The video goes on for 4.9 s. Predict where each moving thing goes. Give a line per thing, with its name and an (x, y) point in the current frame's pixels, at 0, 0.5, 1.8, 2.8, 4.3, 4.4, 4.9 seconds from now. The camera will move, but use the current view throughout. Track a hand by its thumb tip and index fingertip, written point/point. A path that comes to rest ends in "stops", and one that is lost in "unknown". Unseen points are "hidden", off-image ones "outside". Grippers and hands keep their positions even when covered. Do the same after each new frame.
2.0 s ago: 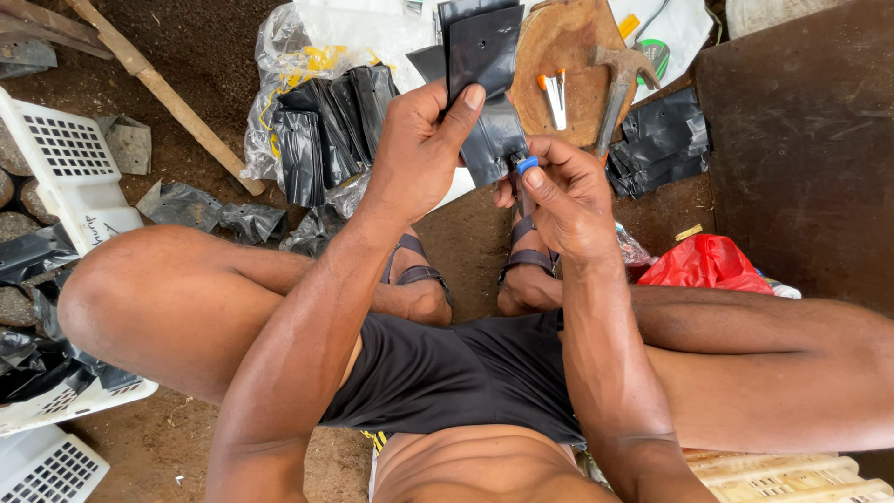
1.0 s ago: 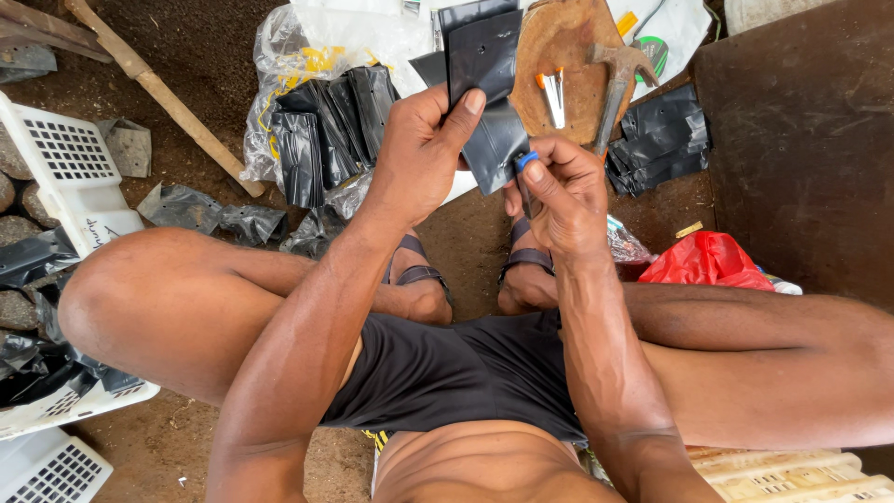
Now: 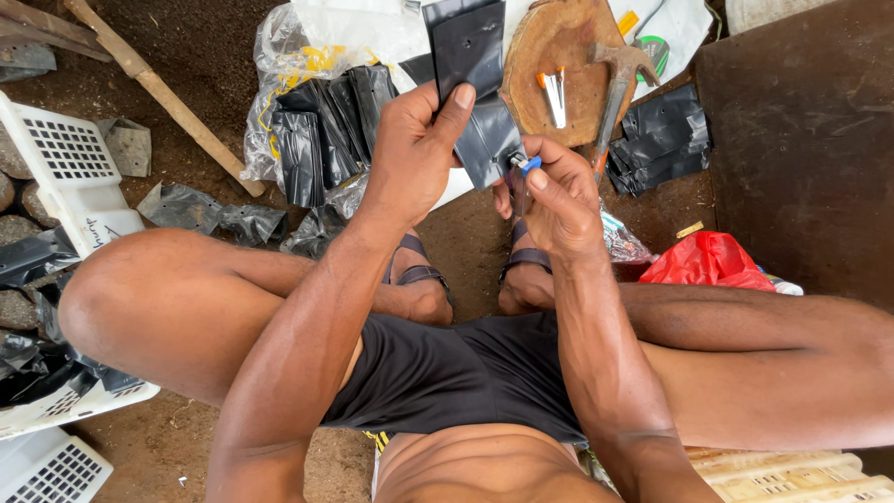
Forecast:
stack of black plastic bags: (475, 87) (463, 85) (494, 98) (461, 85) (471, 90) stops
small blue stapler: (525, 163) (553, 163) (580, 162) (559, 159) (519, 165) stops
left hand: (467, 91)/(482, 112) (454, 74)/(464, 110) (482, 108)/(500, 140) (447, 84)/(472, 101) (459, 84)/(478, 109) (458, 84)/(479, 110) (454, 78)/(470, 114)
right hand: (539, 175)/(509, 149) (541, 177)/(520, 144) (518, 167)/(535, 160) (530, 175)/(530, 145) (525, 174)/(512, 145) (526, 174)/(512, 147) (525, 177)/(504, 147)

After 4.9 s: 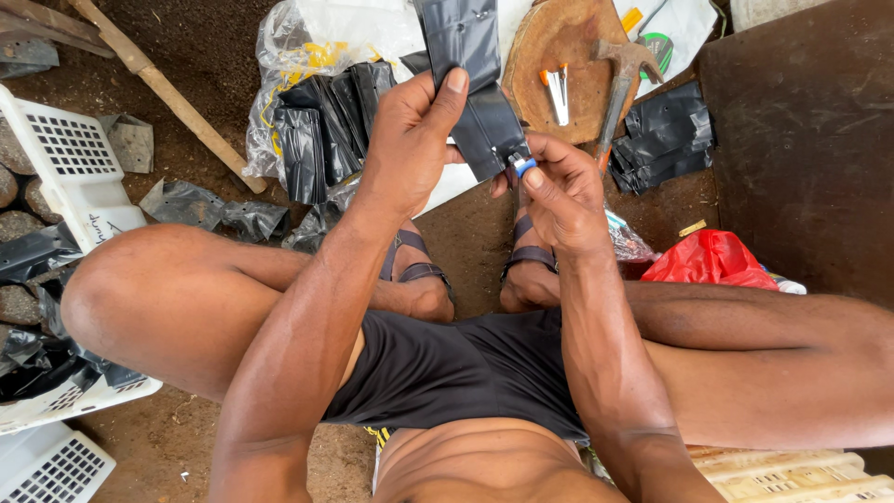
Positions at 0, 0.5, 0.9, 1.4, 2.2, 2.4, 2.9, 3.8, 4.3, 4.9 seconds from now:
stack of black plastic bags: (474, 84) (427, 44) (386, 14) outside outside outside outside (453, 72) (472, 89) (475, 94)
small blue stapler: (521, 165) (494, 154) (498, 127) (571, 63) (580, 84) stops
small lime green stapler: hidden hidden hidden hidden hidden (494, 102) (506, 119) (537, 164) (524, 177) (516, 183)
left hand: (459, 73)/(475, 110) (390, 25)/(431, 33) outside outside outside outside outside (439, 62)/(465, 81) (461, 79)/(479, 106) (464, 78)/(477, 113)
right hand: (530, 174)/(509, 143) (478, 158)/(493, 147) (482, 127)/(507, 123) (556, 65)/(582, 63) (457, 101)/(479, 85) (486, 106)/(495, 102) (437, 90)/(463, 71) (524, 178)/(539, 160) (504, 179)/(525, 166) (523, 202)/(511, 153)

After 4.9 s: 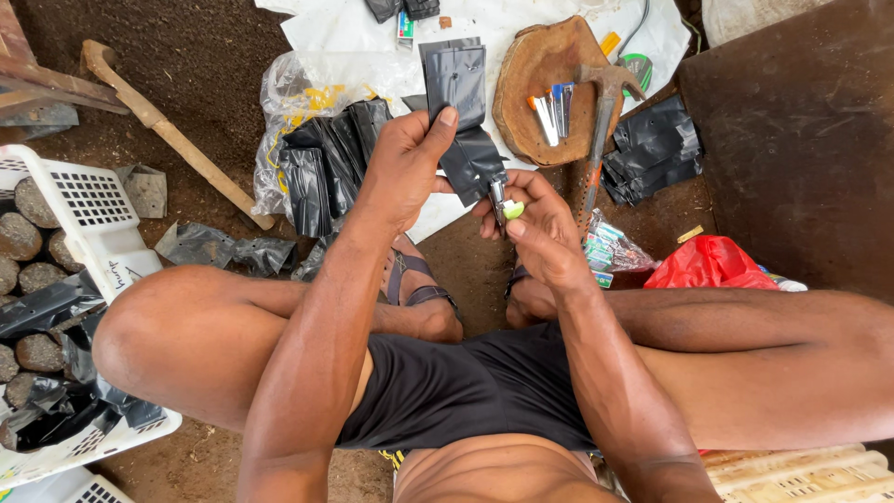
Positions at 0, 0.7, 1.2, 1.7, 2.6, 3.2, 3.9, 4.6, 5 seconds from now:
stack of black plastic bags: (461, 126) (465, 125) (469, 126) (469, 129) (475, 132) (484, 140) (485, 134) (481, 139) (470, 127)
small lime green stapler: (504, 204) (509, 208) (519, 207) (520, 206) (518, 202) (522, 197) (563, 203) (576, 196) (542, 192)
left hand: (450, 113)/(464, 142) (485, 183)/(476, 135) (485, 189)/(482, 135) (482, 188)/(484, 138) (488, 195)/(490, 138) (469, 126)/(487, 155) (470, 141)/(493, 146) (471, 129)/(475, 164) (461, 121)/(464, 150)
right hand: (511, 221)/(498, 176) (514, 223)/(499, 183) (525, 223)/(507, 181) (534, 222)/(510, 182) (523, 216)/(508, 187) (526, 208)/(518, 193) (518, 206)/(518, 197) (535, 186)/(533, 189) (528, 202)/(516, 184)

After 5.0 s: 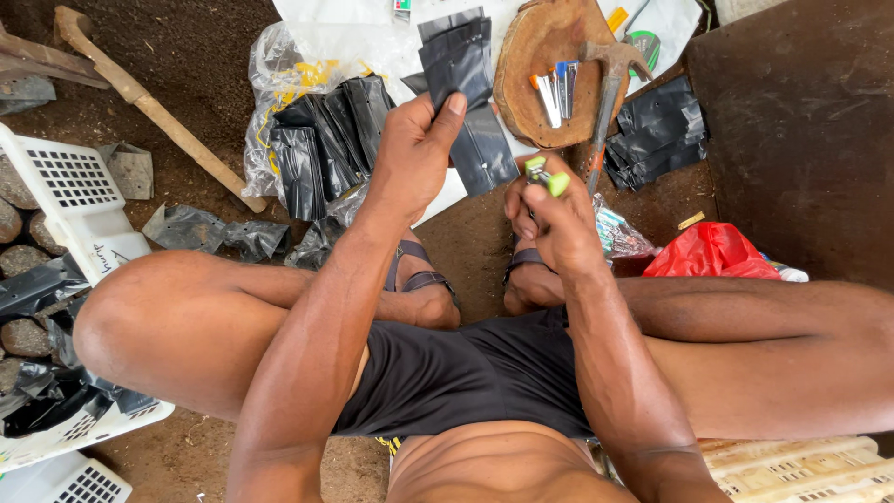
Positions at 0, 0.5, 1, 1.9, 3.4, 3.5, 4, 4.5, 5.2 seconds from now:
stack of black plastic bags: (469, 106) (462, 96) (479, 109) (497, 132) (453, 97) (460, 99) (478, 112) stops
small lime green stapler: (545, 176) (510, 188) (517, 184) (582, 186) (512, 185) (510, 189) (516, 187) (518, 181) (575, 186)
left hand: (461, 100)/(464, 131) (451, 90)/(465, 115) (468, 106)/(482, 125) (499, 175)/(508, 146) (444, 94)/(464, 98) (453, 97)/(470, 105) (473, 115)/(482, 135) (474, 116)/(485, 136) (479, 127)/(494, 143)
right hand: (531, 187)/(517, 167) (519, 194)/(496, 167) (521, 192)/(505, 167) (540, 177)/(537, 174) (509, 197)/(500, 169) (509, 199)/(500, 171) (516, 197)/(511, 165) (513, 190)/(510, 166) (532, 185)/(540, 159)

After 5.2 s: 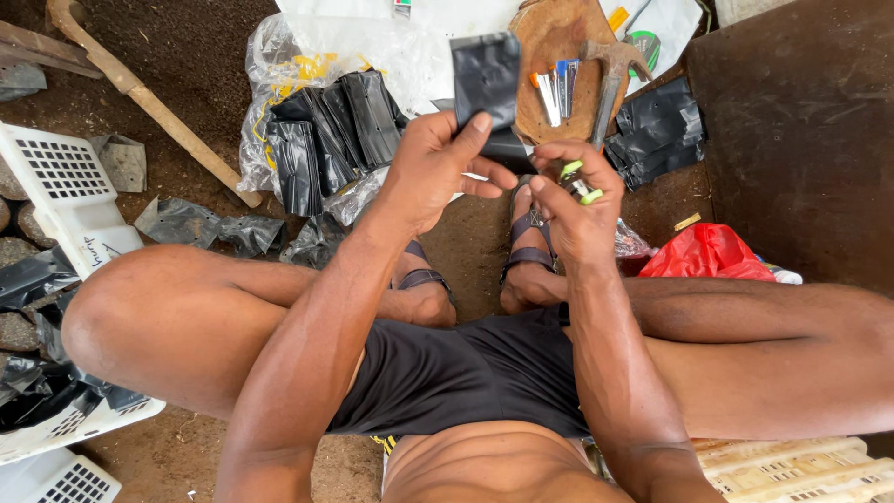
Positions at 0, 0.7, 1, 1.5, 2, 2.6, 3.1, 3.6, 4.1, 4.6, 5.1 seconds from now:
stack of black plastic bags: (489, 103) (473, 89) (478, 95) (454, 89) (472, 95) (481, 100) (489, 111) (497, 131) (488, 117) (460, 92) (475, 96)
small lime green stapler: (580, 184) (555, 196) (554, 189) (520, 183) (513, 185) (515, 182) (508, 191) (575, 193) (567, 188) (521, 180) (510, 185)
left hand: (484, 122)/(499, 139) (467, 94)/(476, 109) (472, 98)/(469, 134) (446, 84)/(453, 114) (466, 98)/(477, 117) (475, 105)/(482, 127) (483, 113)/(482, 141) (495, 163)/(503, 143) (484, 115)/(484, 148) (453, 94)/(464, 114) (470, 102)/(477, 123)
right hand: (536, 183)/(545, 156) (518, 188)/(517, 195) (512, 182)/(520, 168) (518, 195)/(512, 139) (509, 201)/(508, 160) (510, 196)/(510, 159) (503, 204)/(504, 175) (536, 181)/(536, 169) (530, 167)/(535, 174) (515, 199)/(506, 149) (505, 201)/(503, 158)

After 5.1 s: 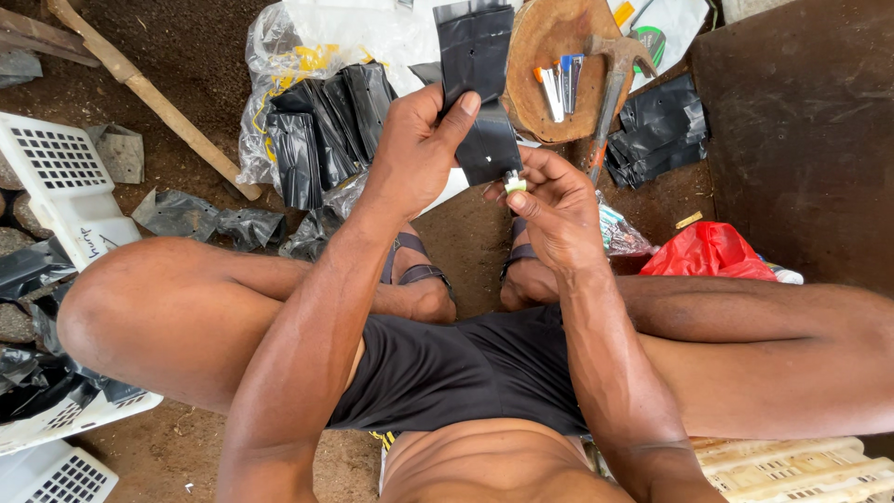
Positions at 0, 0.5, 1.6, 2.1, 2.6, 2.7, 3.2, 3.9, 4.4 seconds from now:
stack of black plastic bags: (481, 92) (490, 97) (495, 105) (498, 111) (475, 94) (469, 88) (487, 101) stops
small lime green stapler: (514, 183) (517, 181) (581, 181) (587, 188) (534, 180) (523, 180) (521, 182) (521, 179) (544, 179)
left hand: (475, 98)/(481, 119) (484, 106)/(483, 133) (486, 122)/(500, 138) (492, 109)/(485, 134) (469, 95)/(480, 103) (462, 91)/(472, 101) (480, 106)/(489, 115) (487, 110)/(491, 121) (481, 109)/(485, 128)
right hand: (509, 199)/(507, 155) (511, 192)/(512, 159) (531, 163)/(541, 161) (542, 164)/(548, 166) (540, 196)/(514, 155) (536, 181)/(509, 145) (527, 192)/(511, 159) (522, 189)/(514, 161) (515, 195)/(513, 163)

